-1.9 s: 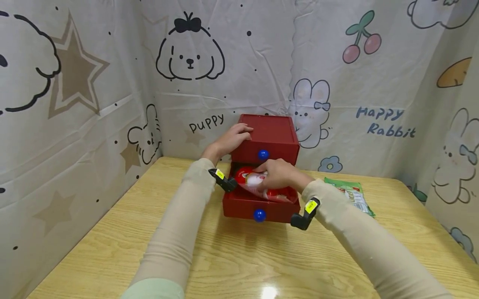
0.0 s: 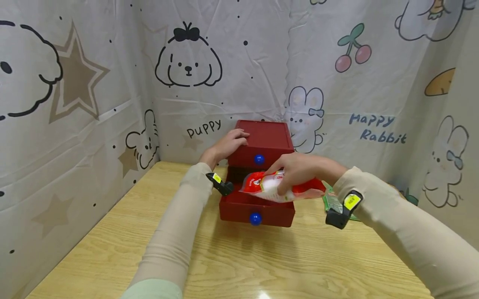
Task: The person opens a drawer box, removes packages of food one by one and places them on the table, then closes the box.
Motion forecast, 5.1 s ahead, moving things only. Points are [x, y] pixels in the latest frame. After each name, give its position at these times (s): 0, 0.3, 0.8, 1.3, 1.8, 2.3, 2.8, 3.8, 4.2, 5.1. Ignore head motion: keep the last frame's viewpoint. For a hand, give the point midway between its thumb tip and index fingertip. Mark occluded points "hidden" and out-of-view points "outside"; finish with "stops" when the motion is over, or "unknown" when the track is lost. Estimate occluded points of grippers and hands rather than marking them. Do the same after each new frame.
red and white sugar pouch: [280, 187] [291, 184] [317, 175] [331, 171] [345, 160] [357, 161] [372, 165] [377, 187] [376, 197] [373, 201]
right hand: [270, 184] [281, 182] [300, 174] [316, 167] [332, 156] [344, 156] [365, 161] [378, 184] [380, 195] [369, 198]

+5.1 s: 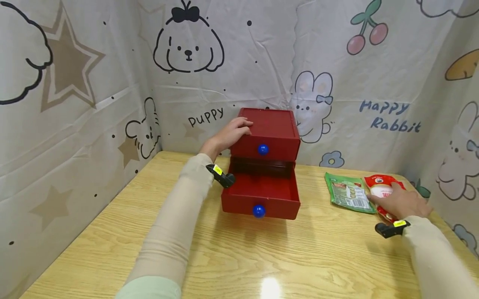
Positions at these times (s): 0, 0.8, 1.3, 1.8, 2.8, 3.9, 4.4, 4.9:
red and white sugar pouch: [386, 196] [387, 195] [386, 196] [397, 202] stops
right hand: [378, 191] [379, 191] [379, 191] [361, 172] [315, 160] [267, 168] [242, 186] [241, 203]

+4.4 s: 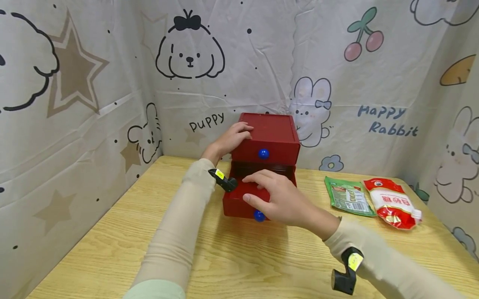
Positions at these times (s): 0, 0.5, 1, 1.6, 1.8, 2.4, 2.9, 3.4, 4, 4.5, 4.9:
red drawer with blue knob: [259, 202] [259, 202] [259, 202] [259, 202] [259, 202] [262, 202] [262, 198] [262, 197] [261, 195] [262, 191] [262, 188]
right hand: [243, 189] [243, 205] [250, 218] [250, 220] [251, 218] [253, 215] [253, 210] [253, 209] [253, 206] [253, 203] [254, 200]

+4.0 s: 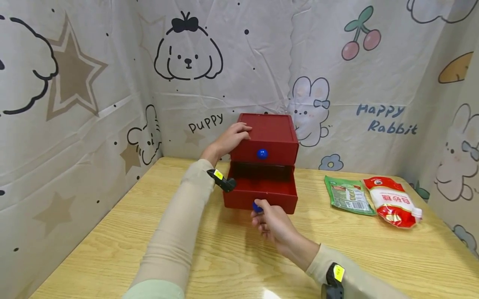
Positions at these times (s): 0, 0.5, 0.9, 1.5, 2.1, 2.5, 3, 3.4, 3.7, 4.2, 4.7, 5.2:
red drawer with blue knob: [260, 194] [261, 191] [261, 188] [261, 184] [262, 181] [261, 179] [262, 177] [262, 177] [262, 176] stops
right hand: [252, 206] [252, 203] [253, 200] [254, 195] [255, 190] [255, 187] [255, 185] [255, 184] [255, 183] [255, 181] stops

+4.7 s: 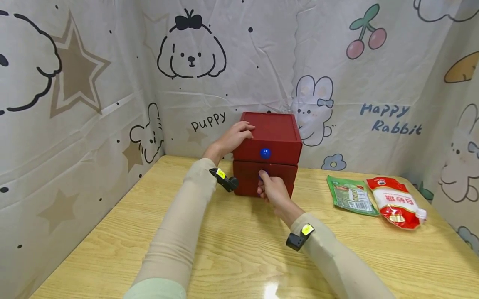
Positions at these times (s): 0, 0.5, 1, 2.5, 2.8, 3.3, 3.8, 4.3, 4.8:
right hand: [258, 178] [259, 177] [259, 176] [260, 187] [259, 188] [260, 191] [260, 194] [260, 196] [260, 198]

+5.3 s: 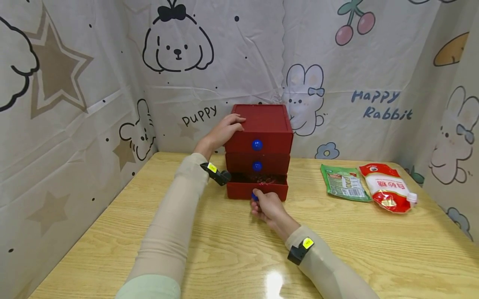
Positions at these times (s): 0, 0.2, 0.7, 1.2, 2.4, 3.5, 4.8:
red drawer with blue knob: [257, 187] [257, 188] [257, 189] [257, 192] [257, 201] [257, 207] [256, 214]
right hand: [253, 193] [252, 194] [252, 197] [252, 200] [252, 211] [251, 218] [251, 236]

